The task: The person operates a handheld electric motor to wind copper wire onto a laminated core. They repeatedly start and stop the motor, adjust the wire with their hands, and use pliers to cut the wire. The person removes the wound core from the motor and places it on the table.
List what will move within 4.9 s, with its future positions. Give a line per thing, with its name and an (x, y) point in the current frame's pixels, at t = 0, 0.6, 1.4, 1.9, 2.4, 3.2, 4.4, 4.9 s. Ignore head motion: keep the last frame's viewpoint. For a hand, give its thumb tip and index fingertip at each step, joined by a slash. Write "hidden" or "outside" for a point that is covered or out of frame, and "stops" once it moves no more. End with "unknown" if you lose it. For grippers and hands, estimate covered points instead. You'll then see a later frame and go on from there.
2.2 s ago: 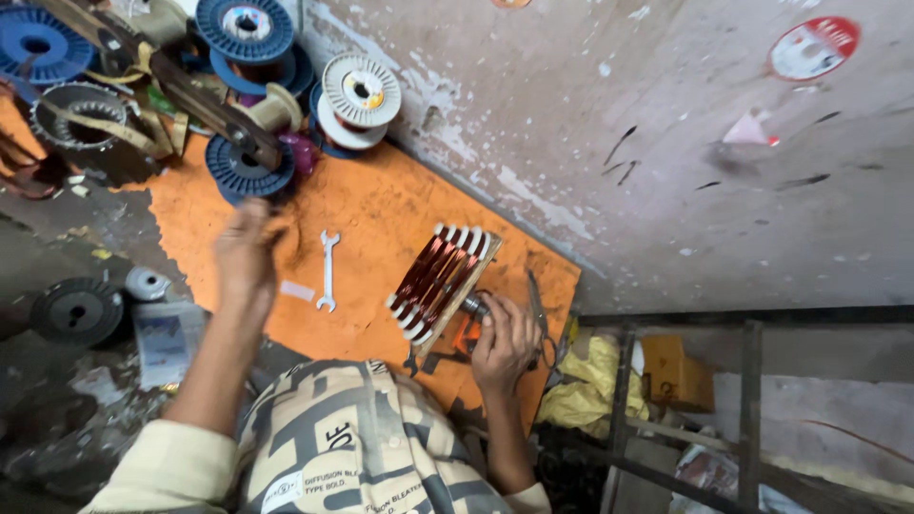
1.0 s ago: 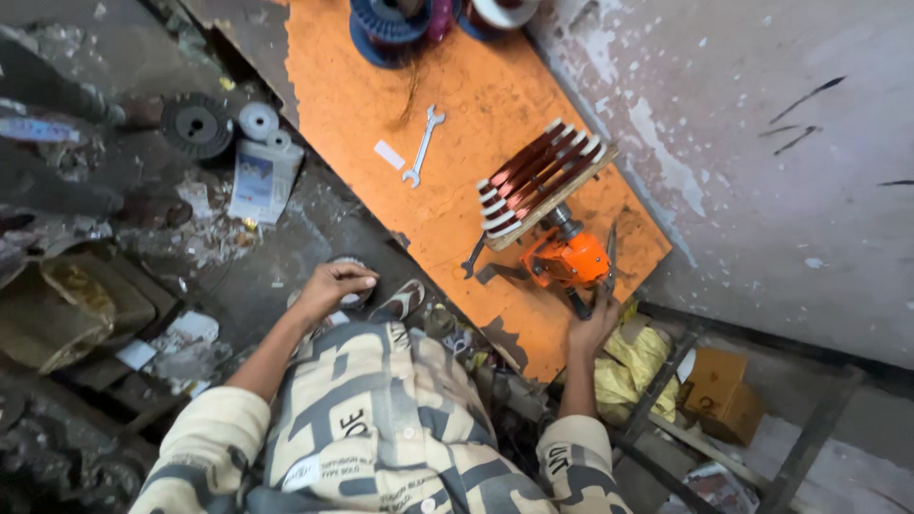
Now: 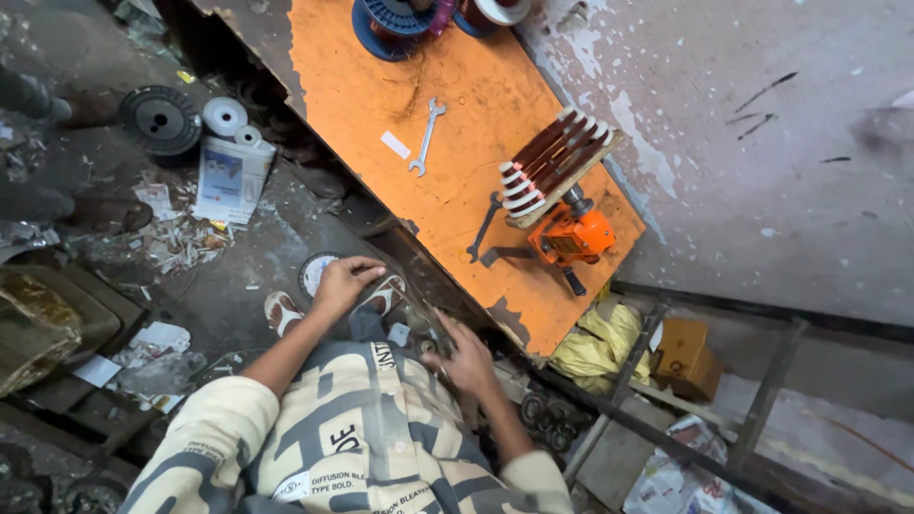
black-handled scissors: (436, 336) (429, 321) (547, 305) stops
left hand: (389, 264)/(389, 258) (375, 273)/(377, 269) (371, 267)/(371, 266) (403, 283)/(402, 283) (509, 227)/(510, 228) (492, 260)/(484, 260) (401, 131)/(398, 127) (303, 130)/(298, 126)
right hand: (415, 358)/(435, 302) (427, 352)/(440, 306) (460, 293)/(456, 288) (433, 299)/(428, 295) (522, 242)/(522, 232) (498, 271)/(478, 283) (534, 292)/(550, 279) (501, 270)/(506, 263)

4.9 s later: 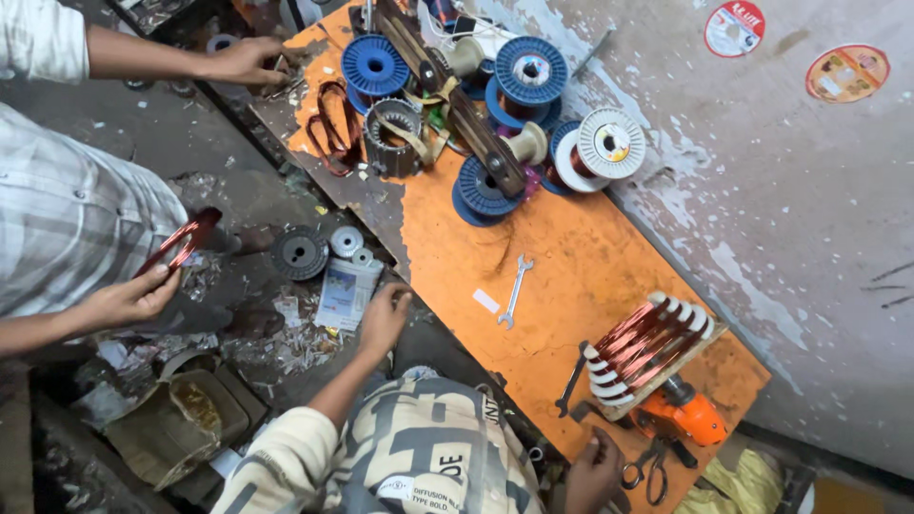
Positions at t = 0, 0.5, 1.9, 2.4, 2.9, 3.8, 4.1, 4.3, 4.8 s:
left hand: (412, 288)/(408, 281) (396, 287)/(397, 285) (387, 471)/(380, 468) (394, 297)/(391, 288) (348, 472)/(340, 477) (392, 432)/(378, 425) (395, 424)/(390, 415) (393, 424)/(388, 417) (385, 353)/(376, 358)
right hand: (599, 425)/(605, 416) (606, 461)/(613, 445) (705, 295)/(704, 289) unknown

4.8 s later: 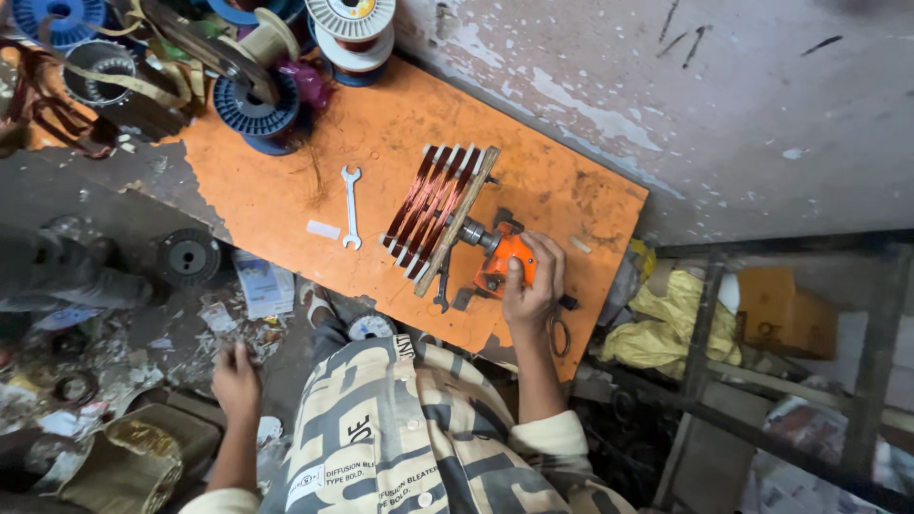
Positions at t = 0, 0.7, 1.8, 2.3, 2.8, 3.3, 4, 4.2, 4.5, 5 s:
left hand: (240, 326)/(243, 334) (363, 265)/(375, 263) (302, 370)/(310, 368) (252, 320)/(287, 302) (327, 352)/(350, 338) (272, 376)/(287, 369) (245, 327)/(256, 325) (252, 316)/(261, 308) (254, 385)/(263, 381) (248, 373)/(257, 369)
right hand: (514, 254)/(528, 235) (529, 252)/(539, 236) (411, 226)/(401, 216) (413, 219)/(404, 212) (410, 211)/(402, 202) (395, 212)/(388, 200) (488, 195)/(499, 168) (484, 201)/(485, 186) (466, 203)/(470, 190) (497, 292)/(499, 281)

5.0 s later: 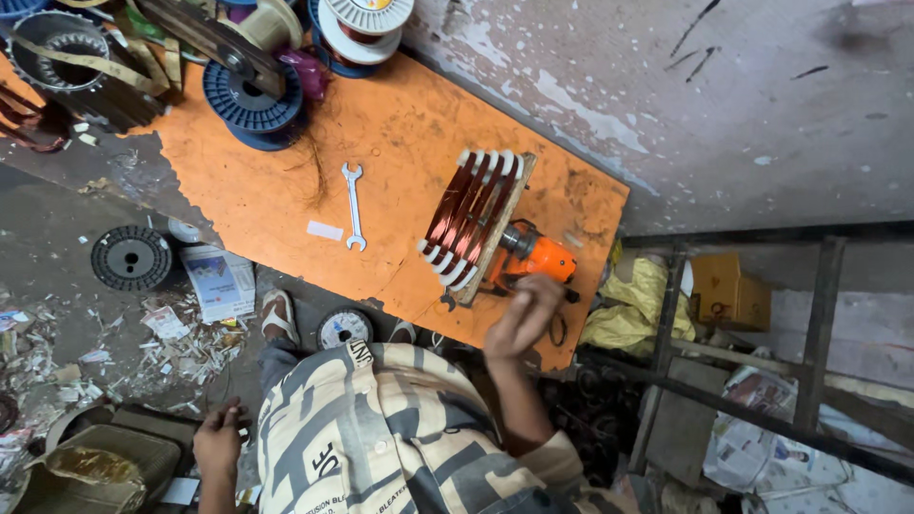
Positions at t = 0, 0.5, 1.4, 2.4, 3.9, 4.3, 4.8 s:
silver open-end wrench: (354, 206) (354, 206) (354, 206) (391, 259) (463, 264) (461, 287) (458, 281)
left hand: (238, 385)/(245, 380) (248, 391)/(255, 387) (255, 413)/(259, 406) (276, 332)/(281, 322) (435, 287)/(437, 279) (452, 280)/(453, 265) (446, 283)/(447, 270)
right hand: (521, 290)/(520, 279) (415, 289)/(416, 274) (358, 266)/(359, 246) (398, 276)/(393, 279) (451, 284)/(436, 280) (465, 285)/(444, 279) (460, 282)/(444, 280)

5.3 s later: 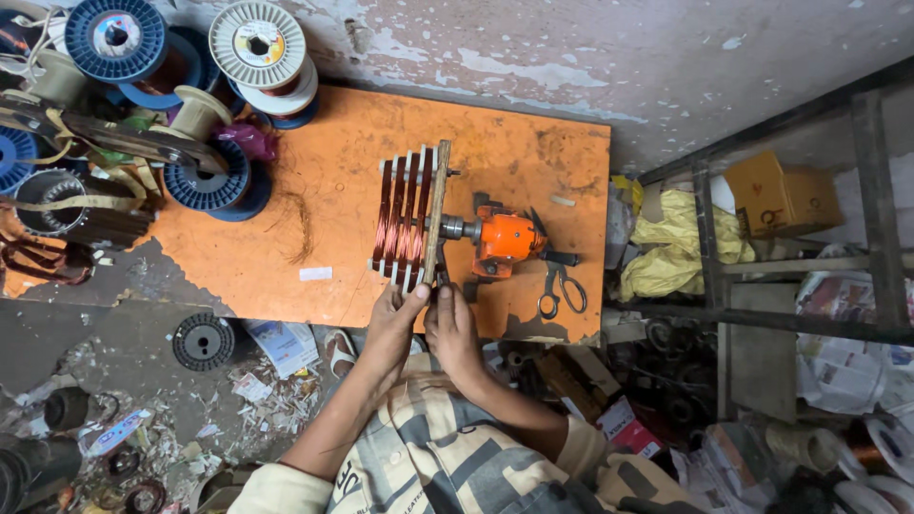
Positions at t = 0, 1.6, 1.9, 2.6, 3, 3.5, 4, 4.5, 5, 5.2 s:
silver open-end wrench: (441, 267) (370, 253) stops
yellow-handled pliers: hidden hidden hidden (465, 383) (468, 352) (446, 343) (441, 346) (441, 338) (440, 350) (444, 318)
left hand: (422, 288)/(427, 285) outside unknown
right hand: (443, 286)/(431, 296) (399, 285)/(391, 282) (433, 318)/(425, 309) (466, 370)/(471, 343) (462, 369)/(457, 341) (429, 363)/(453, 317) (425, 373)/(432, 324) (433, 358)/(438, 300) (420, 382)/(432, 325) (425, 332)/(438, 279)

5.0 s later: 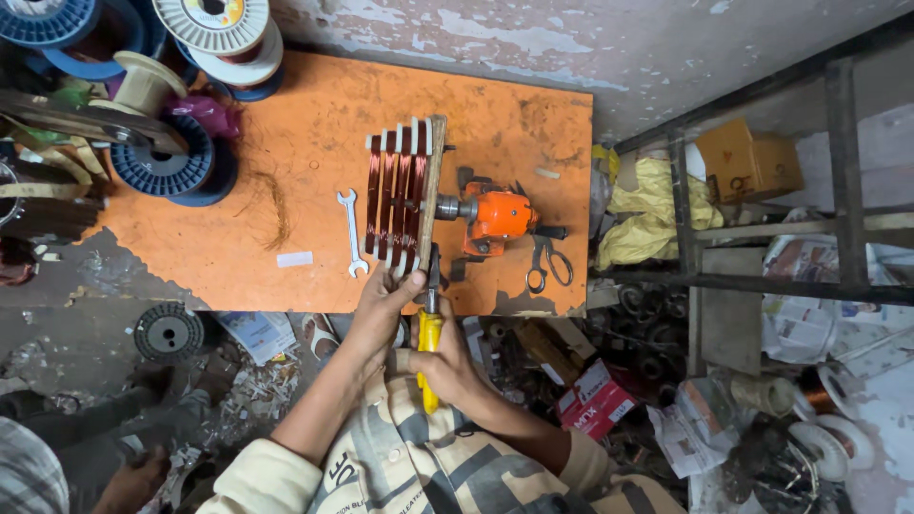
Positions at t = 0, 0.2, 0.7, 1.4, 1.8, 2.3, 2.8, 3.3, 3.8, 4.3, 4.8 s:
stepped coil former wound with copper wire: (403, 196) (404, 195) (407, 194) (406, 194) (404, 192) (403, 191) (406, 197) (405, 191) (407, 193) (414, 198) (427, 173)
yellow-handled pliers: (430, 326) (433, 294) (431, 295) (430, 285) (431, 299) (434, 301) (509, 285) (509, 267) stops
left hand: (423, 273)/(420, 256) (423, 273)/(418, 252) (423, 273)/(420, 248) (423, 272)/(417, 244) (422, 271)/(419, 246) (423, 271)/(418, 245) (407, 313)/(396, 286) (351, 243)/(356, 226) (363, 240)/(370, 228) (372, 217)/(372, 206) (378, 166)/(382, 183)
right hand: (410, 358)/(418, 300) (412, 308)/(423, 255) (415, 309)/(422, 257) (410, 298)/(434, 237) (415, 322)/(428, 265) (423, 327)/(431, 275) (492, 300)/(513, 271) (448, 232)/(431, 255) (452, 249)/(446, 247) (463, 221)/(467, 211) (475, 174)/(474, 164)

